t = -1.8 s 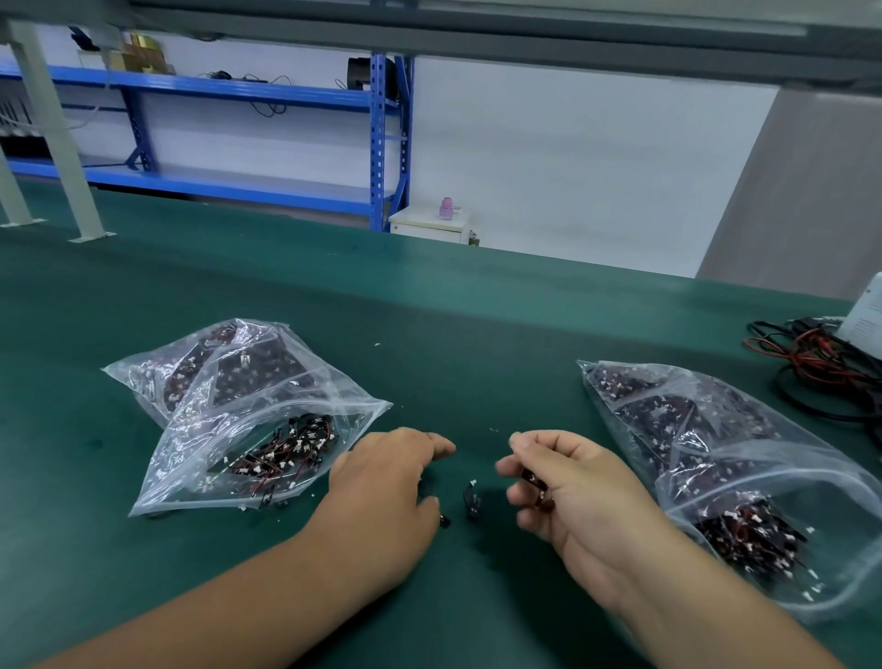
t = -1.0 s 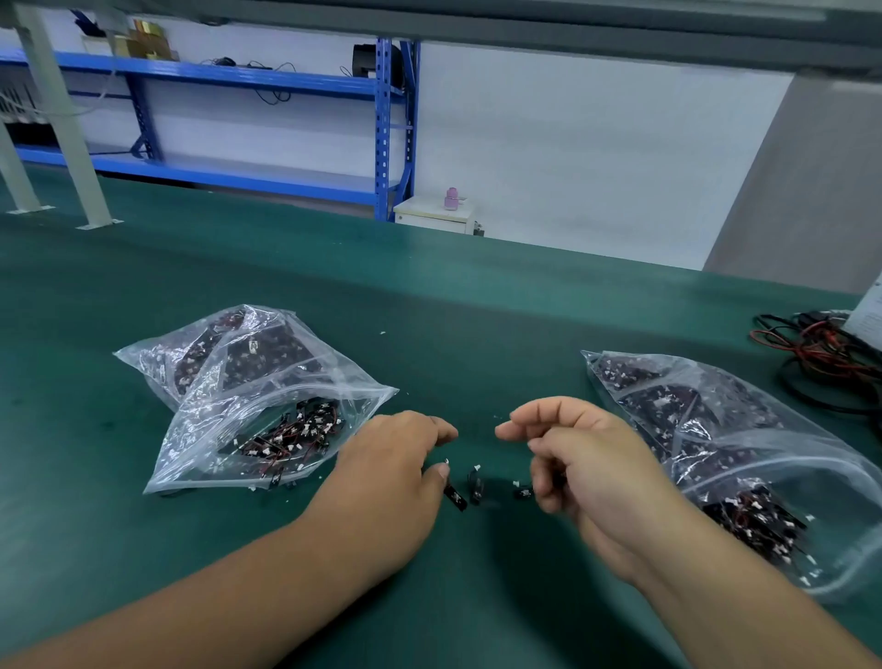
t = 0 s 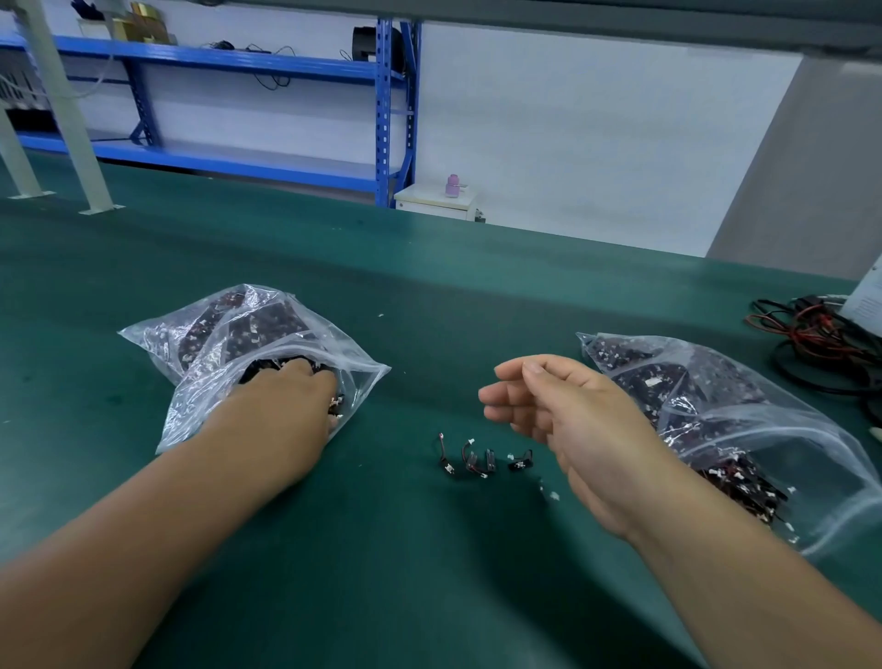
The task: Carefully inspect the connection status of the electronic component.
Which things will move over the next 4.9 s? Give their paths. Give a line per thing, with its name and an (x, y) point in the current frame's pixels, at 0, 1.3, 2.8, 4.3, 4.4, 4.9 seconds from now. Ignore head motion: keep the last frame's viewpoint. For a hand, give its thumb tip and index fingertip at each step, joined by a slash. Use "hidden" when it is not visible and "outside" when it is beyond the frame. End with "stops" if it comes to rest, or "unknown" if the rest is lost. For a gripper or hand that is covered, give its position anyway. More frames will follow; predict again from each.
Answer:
bunch of small wired components: (296, 375) (326, 364) (403, 456) (365, 430) stops
left hand: (334, 412)/(326, 399) (369, 382)/(353, 388) (426, 401)/(444, 426) (396, 369)/(394, 400) stops
right hand: (526, 373)/(498, 378) (522, 425)/(525, 421) (436, 436)/(444, 418) (567, 477)/(534, 484) (565, 472)/(529, 481) (560, 473)/(545, 502)

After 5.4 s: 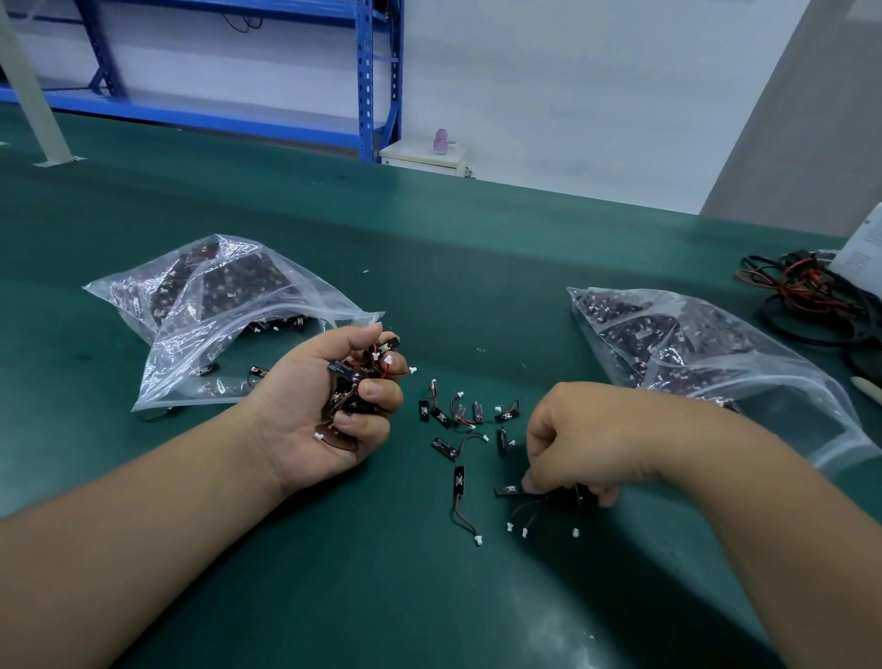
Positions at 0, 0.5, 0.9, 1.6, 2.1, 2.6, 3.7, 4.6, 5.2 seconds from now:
bunch of small wired components: (354, 388) (357, 392) (356, 392) (356, 391) (356, 391) (375, 404) (389, 429) (351, 382) (356, 385)
small black wired component: (580, 497) (553, 484) (568, 470) (568, 479) (566, 483) (555, 467) hidden hidden hidden
left hand: (391, 333)/(387, 352) (396, 340)/(390, 361) (395, 338)/(390, 362) (391, 337)/(387, 360) (392, 337)/(388, 360) (418, 360)/(416, 368) (446, 383)/(436, 407) (386, 323)/(380, 347) (395, 332)/(387, 352)
right hand: (525, 485)/(549, 486) (502, 457)/(521, 463) (508, 442)/(527, 444) (540, 446)/(512, 451) (530, 460)/(504, 474) (501, 416)/(508, 397) (439, 375)/(442, 371) (415, 418)/(450, 426) (543, 448)/(580, 477)

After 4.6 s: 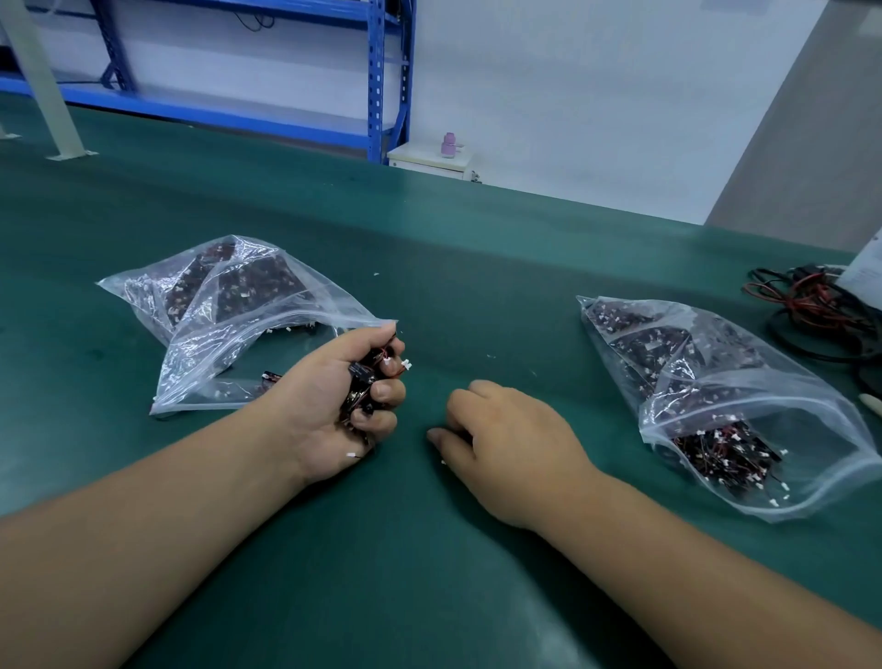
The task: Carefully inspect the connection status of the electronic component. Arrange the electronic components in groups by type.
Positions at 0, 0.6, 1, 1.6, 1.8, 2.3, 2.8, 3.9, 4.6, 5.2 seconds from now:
bunch of small wired components: (365, 386) (370, 390) (372, 392) (376, 393) (375, 395) (377, 398) (377, 402) (409, 420) (410, 411) (410, 408)
small tangle of black wired components: hidden hidden (571, 503) (571, 503) (556, 497) (661, 482) hidden hidden hidden hidden
left hand: (402, 329)/(395, 353) (411, 338)/(402, 358) (413, 340)/(406, 362) (416, 343)/(412, 366) (415, 343)/(411, 366) (419, 345)/(412, 366) (424, 349)/(418, 371) (456, 392)/(459, 395) (447, 384)/(447, 383) (449, 384)/(448, 385)
right hand: (427, 424)/(461, 433) (555, 458)/(593, 488) (674, 422)/(710, 439) (579, 511)/(580, 458) (557, 498)/(545, 489) (742, 520)/(696, 522) (670, 518)/(684, 525) (472, 386)/(463, 401) (446, 410)/(459, 422) (492, 367)/(495, 398)

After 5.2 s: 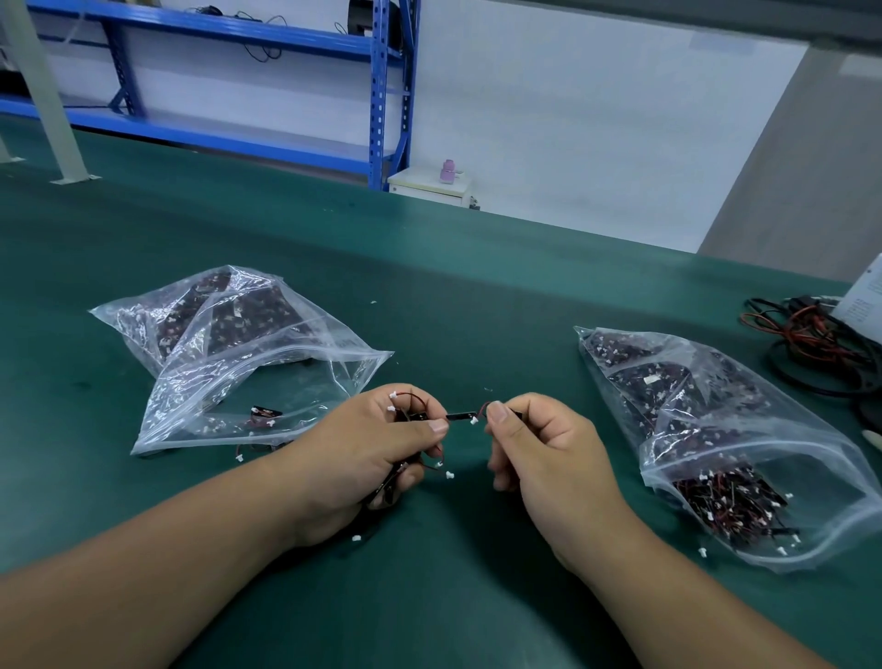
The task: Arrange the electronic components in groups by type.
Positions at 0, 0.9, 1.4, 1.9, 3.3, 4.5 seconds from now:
bunch of small wired components: (404, 448) (401, 454) (405, 454) (403, 465) (416, 455) (383, 450)
small black wired component: (460, 417) (487, 406) hidden hidden hidden (467, 438)
left hand: (445, 423)/(444, 425) (451, 407)/(441, 430) (453, 425)/(450, 435) (451, 419)/(449, 428) (452, 425)/(448, 438) (416, 381)/(439, 399)
right hand: (489, 404)/(492, 438) (505, 399)/(494, 387) (444, 449)/(449, 455) (478, 428)/(486, 452) (478, 417)/(468, 424) (500, 412)/(491, 416)

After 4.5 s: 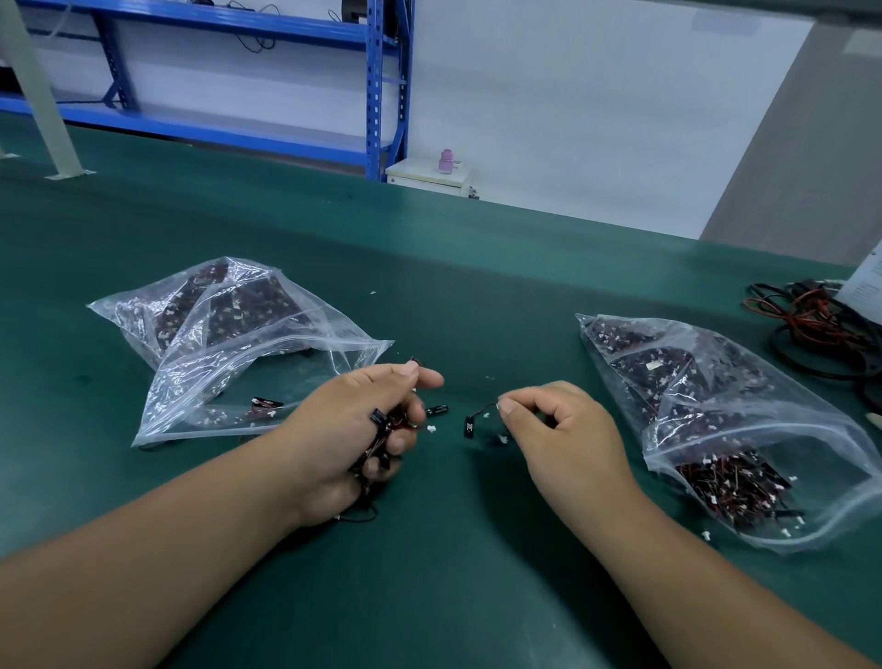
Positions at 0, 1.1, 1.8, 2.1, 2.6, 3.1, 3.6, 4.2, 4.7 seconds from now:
bunch of small wired components: (384, 439) (333, 395) (390, 455) (401, 471) (417, 484) (407, 459) (369, 425) (361, 414) (358, 410)
small black wired component: hidden hidden hidden hidden (456, 440) (514, 391) (475, 420) (455, 434) (466, 464)
small black wired component: hidden hidden hidden hidden hidden hidden (364, 511) (467, 485) (467, 485)
left hand: (417, 370)/(440, 387) (360, 324)/(359, 329) (422, 374)/(444, 410) (434, 376)/(458, 434) (456, 392)/(457, 451) (454, 408)/(435, 434) (409, 355)/(406, 376) (401, 341)/(396, 367) (394, 338)/(389, 364)
right hand: (502, 400)/(492, 404) (541, 376)/(538, 377) (403, 481)/(409, 423) (392, 507)/(397, 438) (433, 446)/(440, 469) (488, 397)/(489, 428) (458, 431)/(463, 445) (450, 436)/(471, 467) (479, 450)/(490, 467)

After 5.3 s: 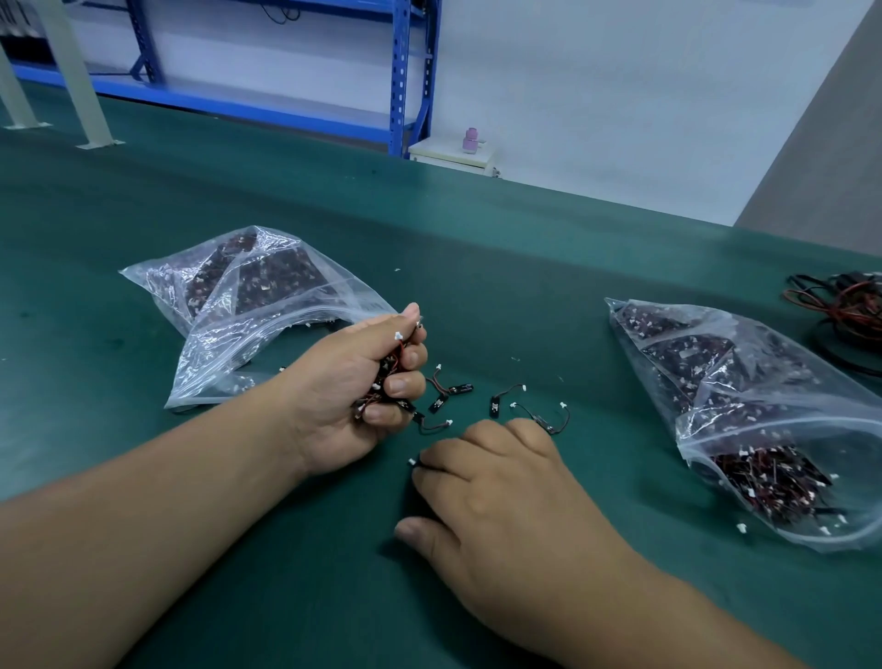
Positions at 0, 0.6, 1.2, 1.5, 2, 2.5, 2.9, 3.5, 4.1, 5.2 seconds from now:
bunch of small wired components: (383, 382) (384, 386) (396, 397) (414, 418) (406, 407) (418, 425) (431, 421) (400, 401) (396, 395) (449, 447)
left hand: (424, 309)/(418, 337) (425, 313)/(419, 341) (440, 361)/(445, 358) (483, 401)/(473, 389) (445, 375)/(458, 367) (465, 398)/(471, 362) (470, 377)/(473, 373) (446, 351)/(447, 356) (437, 349)/(436, 353) (501, 489)/(484, 463)
right hand: (397, 516)/(426, 499) (422, 485)/(415, 476) (491, 436)/(508, 443) (486, 384)/(491, 419) (538, 366)/(546, 387) (484, 400)/(490, 414) (492, 390)/(500, 425) (556, 349)/(550, 390) (437, 525)/(493, 490) (554, 355)/(557, 373)

